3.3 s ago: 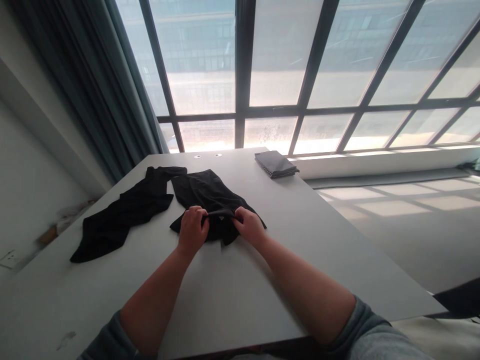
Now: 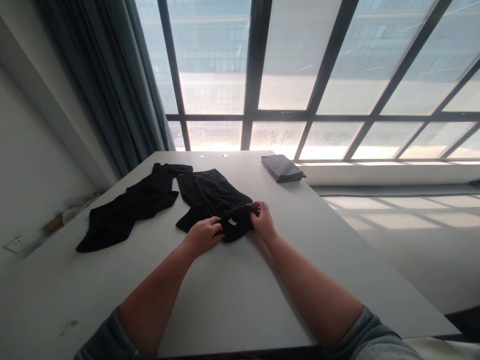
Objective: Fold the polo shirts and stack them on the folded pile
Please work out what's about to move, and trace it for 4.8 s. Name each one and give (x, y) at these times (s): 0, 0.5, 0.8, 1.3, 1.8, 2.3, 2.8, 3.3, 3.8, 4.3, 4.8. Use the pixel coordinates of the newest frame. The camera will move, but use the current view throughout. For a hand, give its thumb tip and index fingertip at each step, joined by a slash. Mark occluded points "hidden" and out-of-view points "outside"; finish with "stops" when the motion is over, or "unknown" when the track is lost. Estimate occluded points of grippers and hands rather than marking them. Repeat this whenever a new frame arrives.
left hand: (222, 234)/(221, 234) (215, 228)/(222, 227) (220, 241)/(224, 232) (210, 217)/(210, 219) (229, 236)/(231, 227) (221, 230)/(223, 229) (221, 228)/(223, 226) (217, 220)/(218, 221) (216, 228)/(221, 229) (214, 240)/(218, 234) (207, 220)/(207, 220)
right hand: (251, 212)/(252, 206) (250, 214)/(247, 205) (248, 219)/(238, 208) (239, 226)/(239, 216) (236, 227)/(238, 226) (235, 237)/(236, 236) (238, 228)/(240, 226) (238, 226)/(240, 226) (237, 231)/(241, 229) (242, 232)/(243, 229) (247, 221)/(249, 222)

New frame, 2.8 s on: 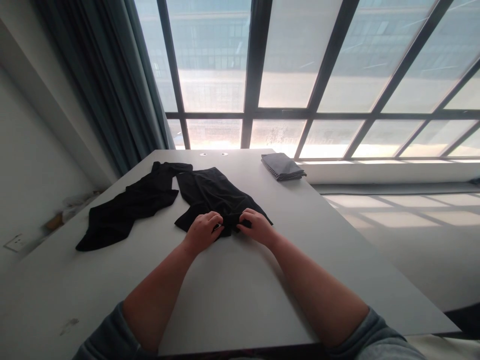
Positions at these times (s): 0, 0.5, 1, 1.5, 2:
left hand: (221, 226)/(223, 224) (217, 218)/(218, 220) (216, 226)/(221, 228) (214, 239)/(219, 232) (207, 218)/(207, 218)
right hand: (238, 226)/(240, 224) (238, 225)/(240, 224) (238, 230)/(242, 227) (242, 230)/(243, 227) (248, 220)/(250, 220)

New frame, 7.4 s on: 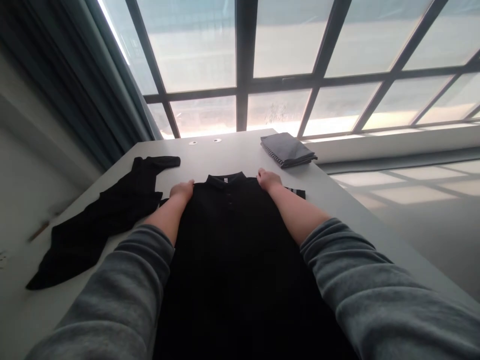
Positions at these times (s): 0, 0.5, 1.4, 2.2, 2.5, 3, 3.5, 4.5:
black polo shirt with white-striped sleeve: (240, 262) (239, 260) (242, 262) (241, 263) (239, 265) (228, 270) (238, 271) (239, 271)
left hand: (194, 185)/(193, 186) (204, 180)/(205, 181) (225, 177)/(221, 176) (229, 181)/(230, 174) (229, 180)/(229, 174) (171, 214)/(171, 204) (168, 202)/(162, 202) (200, 204)/(197, 193)
right hand: (258, 175)/(260, 174) (258, 174)/(259, 174) (236, 177)/(243, 169) (237, 178)/(238, 173) (235, 179)/(236, 172) (234, 178)/(236, 171) (237, 178)/(239, 171) (239, 175)/(241, 168)

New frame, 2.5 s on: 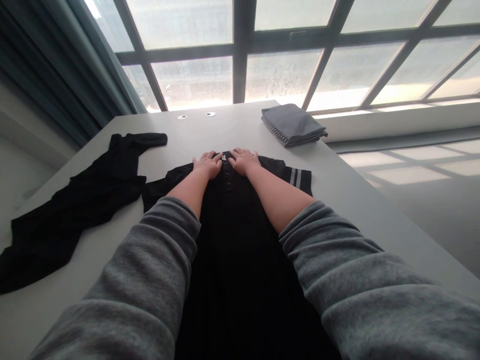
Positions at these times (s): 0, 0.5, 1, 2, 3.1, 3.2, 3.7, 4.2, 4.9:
black polo shirt with white-striped sleeve: (233, 245) (222, 251) (231, 252) (232, 251) (238, 249) stops
left hand: (222, 159)/(223, 153) (159, 197)/(158, 187) (153, 185)/(148, 184) (190, 186)/(187, 174) (184, 183)/(177, 174) (179, 182)/(173, 175) (172, 193)/(169, 183) (166, 194)/(161, 185) (170, 183)/(164, 177)
right hand: (229, 158)/(230, 151) (228, 158)/(230, 150) (231, 157)/(233, 149) (233, 154)/(235, 146) (291, 175)/(291, 163) (288, 175)/(288, 165) (286, 170)/(289, 160) (277, 172)/(281, 163) (278, 171)/(283, 161)

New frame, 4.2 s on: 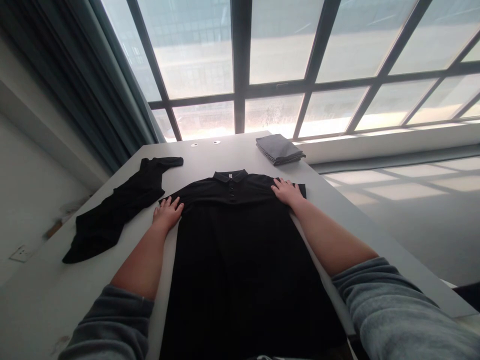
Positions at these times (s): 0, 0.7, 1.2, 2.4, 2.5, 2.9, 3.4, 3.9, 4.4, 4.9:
black polo shirt with white-striped sleeve: (239, 252) (239, 251) (240, 252) (249, 255) (250, 256) (252, 255) (242, 251) (241, 247) stops
left hand: (181, 203)/(177, 197) (185, 194)/(180, 191) (189, 196)/(184, 190) (274, 184)/(267, 177) (274, 184)/(267, 176) (274, 184)/(267, 176) (265, 197)/(261, 190) (205, 273)/(206, 250) (190, 354)/(196, 320) (179, 355)/(203, 336)
right hand: (271, 186)/(274, 179) (272, 185)/(276, 177) (275, 186)/(277, 179) (275, 191)/(279, 183) (278, 192)/(283, 184) (277, 195)/(283, 183) (274, 197)/(278, 187) (275, 197)/(279, 187) (276, 197)/(279, 188) (277, 271)/(263, 256)

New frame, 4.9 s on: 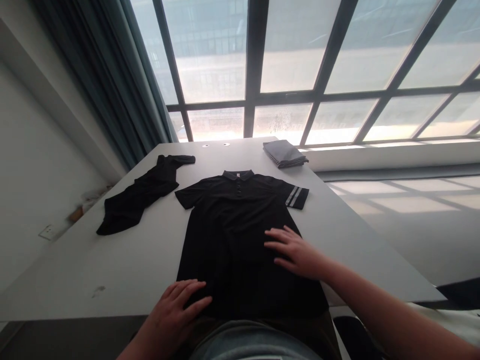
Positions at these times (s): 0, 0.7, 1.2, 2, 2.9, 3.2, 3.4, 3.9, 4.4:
black polo shirt with white-striped sleeve: (243, 235) (241, 239) (242, 237) (242, 246) (243, 241) (241, 237) stops
left hand: (189, 314)/(210, 300) (174, 316)/(192, 307) (179, 318)/(198, 303) (151, 323)/(155, 329) (222, 267)/(223, 252) (212, 261)/(212, 242) (201, 271)/(203, 250) (223, 314)/(241, 278) (195, 316)/(217, 295)
right hand: (275, 257)/(263, 244) (317, 311)/(292, 302) (310, 310)/(290, 302) (343, 321)/(333, 323) (285, 266)/(278, 256) (269, 256)/(268, 237) (279, 257)/(277, 237) (250, 296)/(243, 258) (305, 314)/(279, 272)

